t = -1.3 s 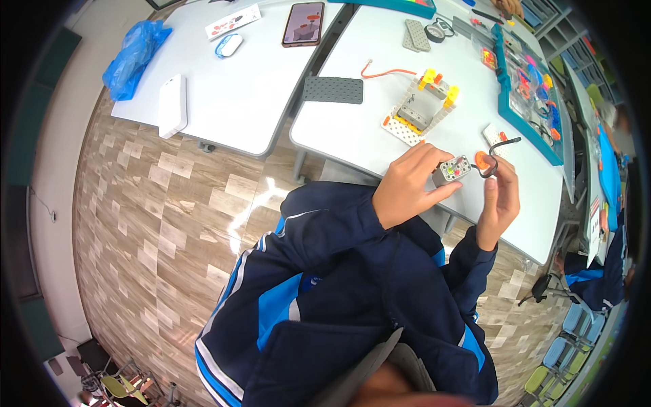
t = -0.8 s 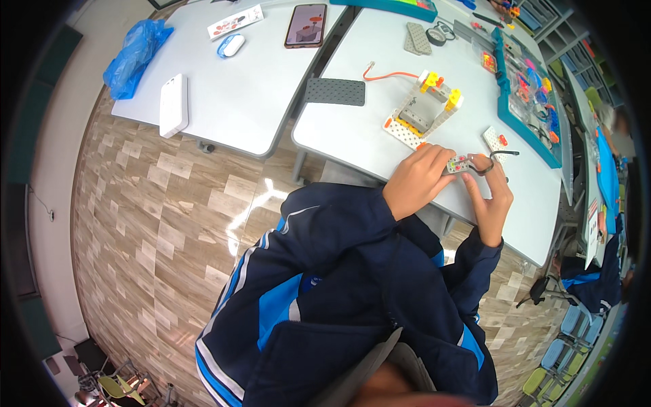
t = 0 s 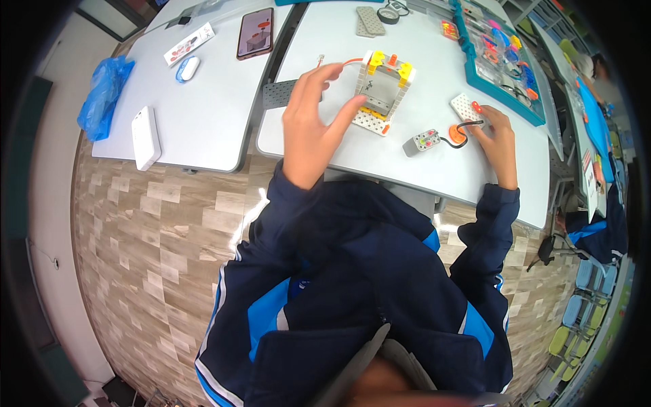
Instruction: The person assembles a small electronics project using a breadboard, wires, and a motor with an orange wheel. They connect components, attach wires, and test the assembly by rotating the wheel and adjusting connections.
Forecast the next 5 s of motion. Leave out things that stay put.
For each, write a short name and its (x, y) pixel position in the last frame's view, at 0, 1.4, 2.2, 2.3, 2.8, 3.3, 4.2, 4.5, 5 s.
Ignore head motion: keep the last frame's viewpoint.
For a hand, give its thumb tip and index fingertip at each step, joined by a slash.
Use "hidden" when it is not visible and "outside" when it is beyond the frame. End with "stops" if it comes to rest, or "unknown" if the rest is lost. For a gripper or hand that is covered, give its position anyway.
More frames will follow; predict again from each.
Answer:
gray frame assembly with orange wire: (379, 94) (378, 101) (386, 101) (385, 101) (381, 101) (376, 108) (375, 120) (371, 131) (379, 139)
white perforated plate with red link: (467, 108) (460, 90) (478, 70) (478, 69) (458, 75) (411, 85) (400, 99) (394, 107) (396, 108)
yellow connector block: (376, 61) (370, 79) (373, 79) (374, 79) (371, 74) (381, 78) (380, 78) hidden hidden
left hand: (360, 99)/(341, 69) (407, 120)/(366, 58) (411, 116)/(364, 57) (409, 113)/(363, 55) (394, 116)/(367, 63) (402, 126)/(375, 62) (379, 116)/(378, 99) (376, 117)/(381, 104) (371, 114)/(382, 107)
right hand: (475, 125)/(482, 106) (458, 123)/(469, 69) (517, 82)/(432, 59) (518, 76)/(431, 57) (489, 80)/(418, 58) (424, 117)/(402, 54) (412, 133)/(395, 72) (401, 143)/(393, 80) (400, 143)/(398, 84)

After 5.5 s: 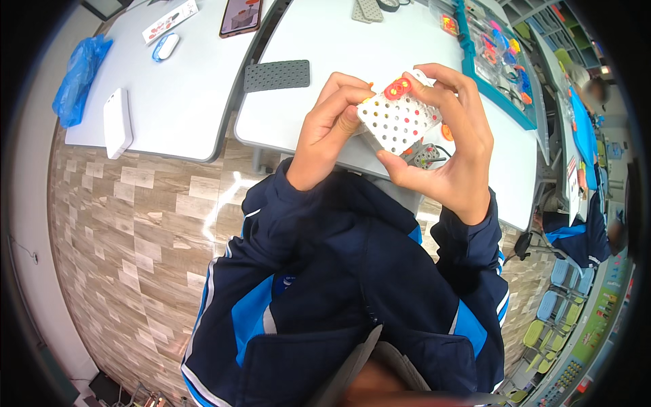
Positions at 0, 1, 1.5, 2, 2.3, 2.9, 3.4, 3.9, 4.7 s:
gray frame assembly with orange wire: (370, 137) (376, 132) (377, 132) (390, 106) (392, 115) (395, 117) (396, 119) (392, 125) (400, 131)
white perforated plate with red link: (400, 114) (402, 103) (403, 99) (416, 87) (426, 86) (428, 84) (420, 87) (413, 92) (419, 93)
left hand: (364, 107)/(381, 106) (371, 106)/(381, 102) (376, 116)/(376, 100) (412, 133)/(401, 113) (380, 129)/(370, 106) (387, 92)/(387, 78) (388, 88)/(390, 72) (383, 88)/(389, 65) (399, 106)/(394, 79)
right hand: (391, 153)/(408, 87) (399, 139)/(408, 79) (406, 137)/(410, 68) (451, 118)/(447, 96) (422, 121)/(421, 91) (419, 109)/(419, 74) (430, 70)/(406, 48) (411, 90)/(403, 59) (503, 131)/(465, 112)

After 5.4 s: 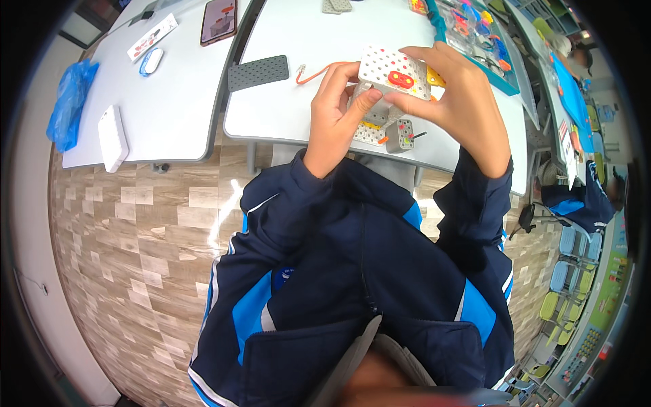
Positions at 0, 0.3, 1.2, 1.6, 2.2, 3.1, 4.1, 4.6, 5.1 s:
gray frame assembly with orange wire: (374, 112) (376, 109) (377, 110) (374, 111) (383, 119) (386, 112) (384, 121) stops
white perforated plate with red link: (395, 73) (401, 70) (391, 70) (389, 69) (385, 69) (390, 69) (388, 71) (387, 70) (383, 68)
yellow connector block: (435, 76) (442, 75) (437, 98) (398, 127) (369, 101) (366, 109) (367, 96) stops
left hand: (381, 92)/(371, 69) (375, 90)/(366, 66) (354, 63)/(358, 89) (351, 61)/(354, 88) (339, 62)/(352, 74) (345, 61)/(355, 80) (341, 60)/(342, 86) (340, 57)/(347, 79) (337, 59)/(351, 73)
right hand: (390, 95)/(409, 53) (394, 92)/(414, 53) (399, 109)/(421, 49) (381, 134)/(402, 107) (355, 118)/(382, 88) (367, 114)/(368, 92) (361, 108)/(379, 95) (362, 110)/(379, 98) (355, 109)/(375, 101)

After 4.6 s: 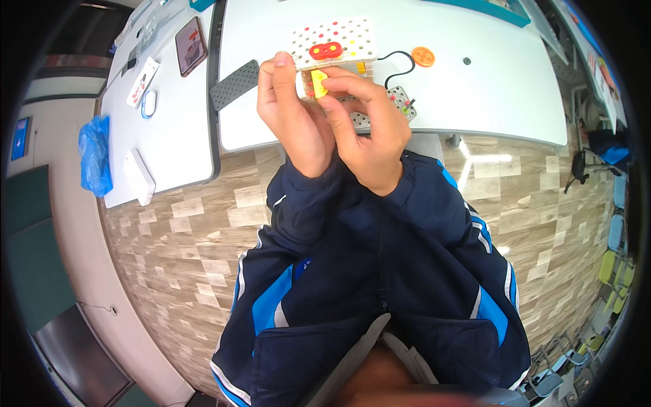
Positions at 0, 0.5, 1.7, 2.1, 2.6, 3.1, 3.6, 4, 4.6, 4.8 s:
gray frame assembly with orange wire: (351, 99) (351, 101) (352, 74) (354, 77) (359, 88) (356, 87) (355, 91) (353, 91) (354, 99) (355, 99)
white perforated plate with red link: (334, 43) (330, 42) (333, 44) (343, 44) (346, 40) (350, 39) (352, 40) (353, 45) (354, 53) (356, 53)
yellow connector block: (319, 83) (316, 82) (314, 86) (317, 86) (330, 79) (333, 77) (343, 75) (340, 77) hidden hidden
left hand: (273, 54)/(294, 71) (271, 57)/(299, 61) (264, 66)/(299, 61) (269, 68)/(304, 67) (291, 59)/(312, 63) (351, 91)/(338, 65) (359, 93)/(341, 62) (355, 88)/(336, 56) stops
right hand: (323, 96)/(332, 78) (313, 98)/(328, 83) (311, 104)/(326, 98) (322, 105)/(331, 105) (329, 99)/(340, 78) (393, 55)/(376, 19) (355, 70)/(322, 31) (360, 78)/(322, 35) (356, 84)/(326, 50) (358, 86)/(325, 46)

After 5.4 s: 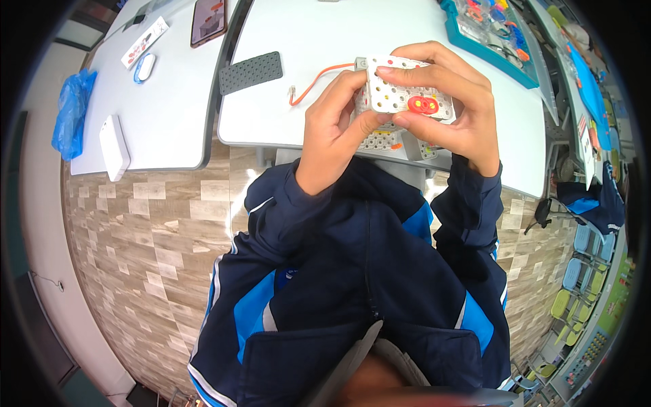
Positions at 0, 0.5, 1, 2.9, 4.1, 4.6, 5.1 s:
gray frame assembly with orange wire: (384, 132) (383, 133) (380, 133) (379, 134) (377, 118) (379, 114) (383, 118)
white perforated plate with red link: (409, 89) (407, 89) (403, 88) (399, 87) (380, 87) (380, 86) (405, 78)
left hand: (389, 116)/(377, 77) (387, 117)/(378, 75) (386, 119)/(372, 72) (375, 106)/(359, 65) (386, 103)/(366, 64) (388, 99)/(368, 63) (388, 97)/(373, 61)
right hand: (400, 122)/(384, 74) (401, 125)/(384, 80) (395, 124)/(381, 80) (378, 114)/(370, 65) (375, 100)/(383, 65) (376, 94)/(378, 60) (399, 85)/(384, 47)

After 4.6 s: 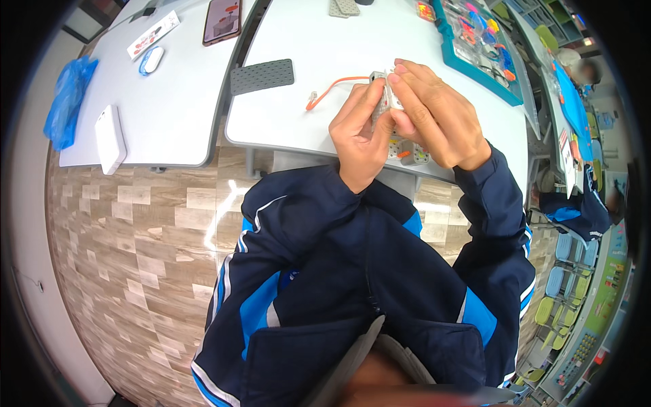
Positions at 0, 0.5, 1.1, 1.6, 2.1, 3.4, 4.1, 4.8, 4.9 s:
gray frame assembly with orange wire: (389, 124) (392, 128) (393, 128) (402, 123) (402, 126) (395, 137) stops
white perforated plate with red link: (396, 98) (418, 93) (417, 102) (432, 79) (443, 87) (426, 100) stops
left hand: (397, 110)/(382, 77) (398, 109)/(386, 76) (395, 103)/(396, 81) (402, 108)/(401, 87) (401, 107)/(404, 81) (403, 113)/(399, 87) (404, 115)/(401, 89) (398, 115)/(406, 95) (397, 115)/(404, 100)
right hand: (391, 105)/(398, 75) (412, 99)/(403, 64) (391, 74)/(415, 87) (416, 41)/(406, 57) (454, 55)/(403, 51) (415, 123)/(410, 62) (415, 125)/(406, 68) stops

